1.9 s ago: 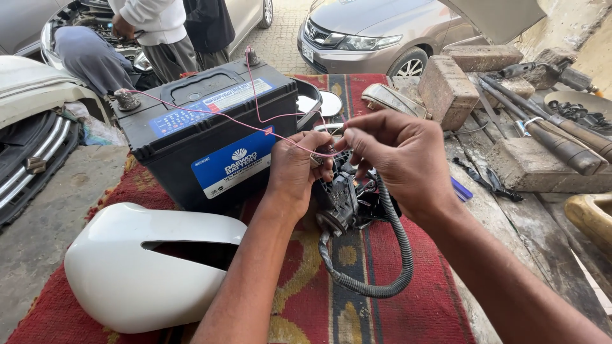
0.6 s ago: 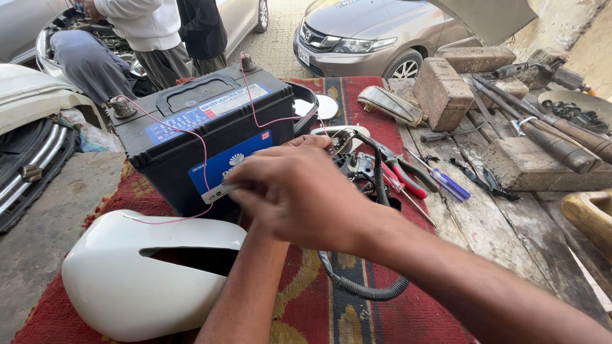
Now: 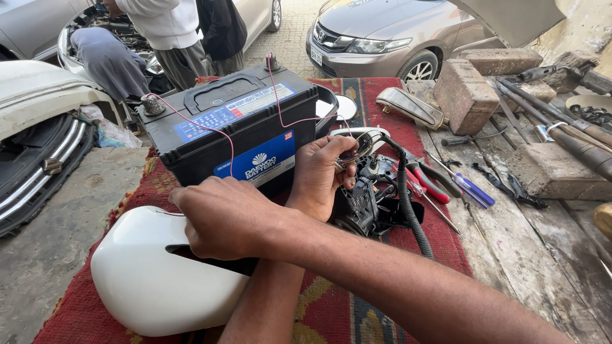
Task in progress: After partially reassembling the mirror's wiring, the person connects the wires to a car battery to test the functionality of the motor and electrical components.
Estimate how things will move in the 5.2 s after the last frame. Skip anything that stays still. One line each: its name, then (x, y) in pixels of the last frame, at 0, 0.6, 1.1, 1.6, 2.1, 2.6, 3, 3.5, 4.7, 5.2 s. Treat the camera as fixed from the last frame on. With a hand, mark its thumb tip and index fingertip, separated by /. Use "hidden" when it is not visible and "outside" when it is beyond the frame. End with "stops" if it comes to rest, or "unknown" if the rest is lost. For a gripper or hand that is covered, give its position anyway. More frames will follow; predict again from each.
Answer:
pink wire: (230, 148) (243, 113) (258, 135) (256, 135) stops
side mirror motor assembly with wiring harness: (368, 196) (379, 190) (361, 206) stops
left hand: (354, 141)/(357, 147) (347, 140)/(347, 147) (349, 135)/(348, 142) (347, 134)/(351, 139) (344, 135)/(347, 140) stops
right hand: (198, 221)/(188, 212) (267, 157)/(254, 147) (346, 149)/(348, 146) (355, 156)/(356, 149) (359, 156)/(354, 151) (360, 156)/(354, 152) (360, 155)/(354, 152) (358, 160)/(347, 145) (359, 156)/(350, 146) (360, 154)/(348, 145)

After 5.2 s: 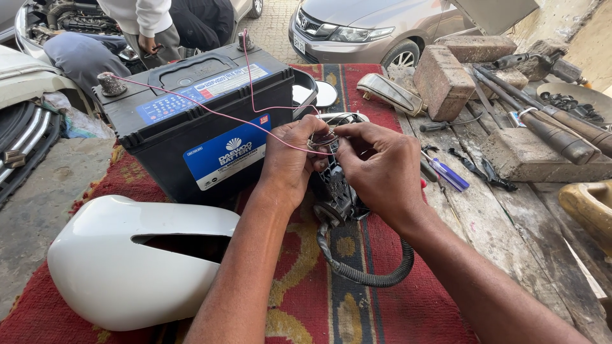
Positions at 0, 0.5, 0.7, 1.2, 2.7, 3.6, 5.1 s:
pink wire: (255, 111) (255, 110) (255, 112) (256, 111) (257, 111) (261, 112) (271, 114)
right hand: (343, 141)/(331, 131) (339, 139)/(329, 129) (340, 139)/(329, 130) (335, 140)/(334, 132) (349, 126)/(345, 112) (329, 114)/(325, 104) (333, 113)/(331, 110)

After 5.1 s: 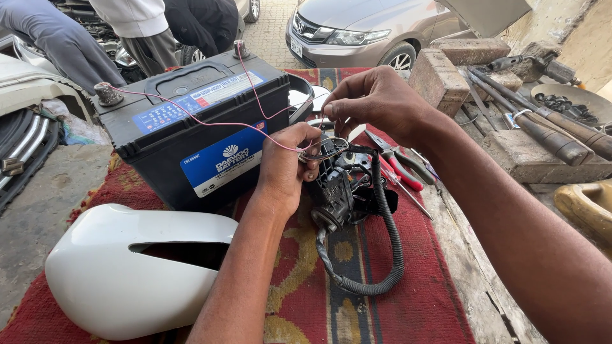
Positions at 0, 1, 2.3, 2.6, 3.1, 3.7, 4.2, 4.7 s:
pink wire: (220, 123) (232, 117) (227, 124) stops
left hand: (320, 133)/(319, 139) (339, 158)/(345, 135) (332, 132)/(328, 128) (332, 137)/(329, 133) (324, 139)/(329, 133) (317, 132)/(332, 130) (331, 134)/(339, 131) (332, 131)/(335, 133)
right hand: (326, 116)/(325, 113) (332, 93)/(332, 94) (338, 116)/(334, 116) (337, 108)/(335, 109) (326, 119)/(325, 116) (328, 117)/(326, 117) (336, 126)/(334, 123) (337, 133)/(332, 126)

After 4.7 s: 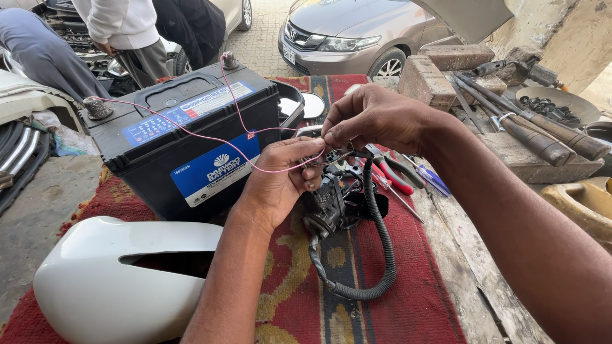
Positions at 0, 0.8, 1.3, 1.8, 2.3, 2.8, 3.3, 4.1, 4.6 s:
left hand: (323, 141)/(326, 143) (322, 149)/(319, 149) (318, 146)/(318, 150) (317, 144)/(319, 154) (316, 144)/(316, 152) (314, 136)/(321, 154) (315, 145)/(322, 158) stops
right hand: (328, 143)/(323, 136) (330, 133)/(322, 134) (329, 132)/(318, 117) (318, 141)/(308, 136) (319, 147)/(313, 143) (320, 146)/(312, 144) (327, 147)/(315, 151) (327, 158)/(320, 157) (328, 158)/(320, 156)

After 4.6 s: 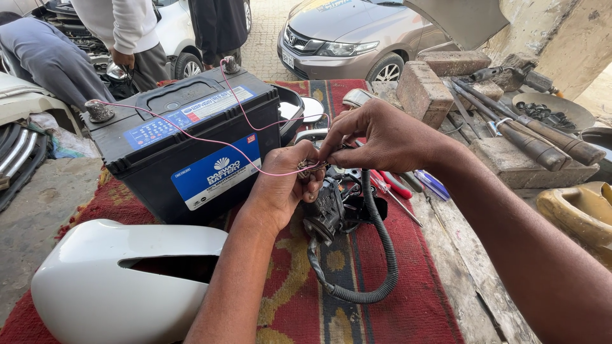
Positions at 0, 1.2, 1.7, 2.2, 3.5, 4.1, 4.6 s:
pink wire: (218, 142) (208, 141) stops
right hand: (328, 163)/(320, 161) (324, 164)/(316, 162) (323, 164)/(315, 161) (324, 163)/(314, 160) (323, 169)/(319, 158) (319, 166)/(317, 147) (318, 167)/(318, 148)

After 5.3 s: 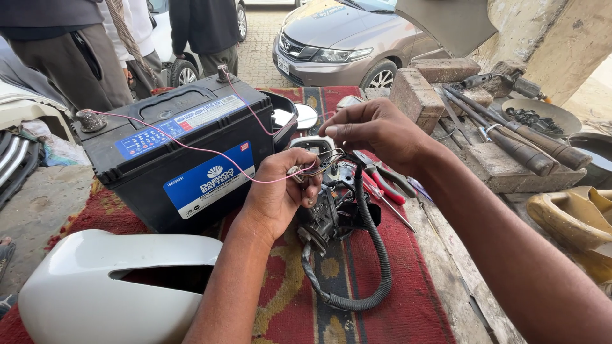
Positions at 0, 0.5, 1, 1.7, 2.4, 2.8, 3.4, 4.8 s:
pink wire: (206, 150) (199, 152) (198, 169) (199, 161) (212, 117) (223, 149) (218, 144) (213, 148)
pink wire: (269, 133) (255, 142) (265, 138) (250, 140) (252, 131) (250, 136) stops
side mirror motor assembly with wiring harness: (333, 209) (333, 210) (333, 210) (341, 196) (348, 192) (338, 210) (334, 211) (332, 210)
left hand: (315, 158)/(319, 162) (314, 160)/(318, 163) (316, 157)/(320, 162) (320, 154)/(320, 161) (315, 150)/(320, 159) (333, 172)/(331, 174) (317, 163)/(318, 159) (317, 157)/(323, 165)
right hand: (325, 132)/(322, 130) (320, 149)/(320, 153) (334, 132)/(318, 125) (186, 244)/(177, 231) (238, 186)/(231, 182) (320, 146)/(322, 144) (331, 157)/(327, 151) (333, 163)/(326, 164)

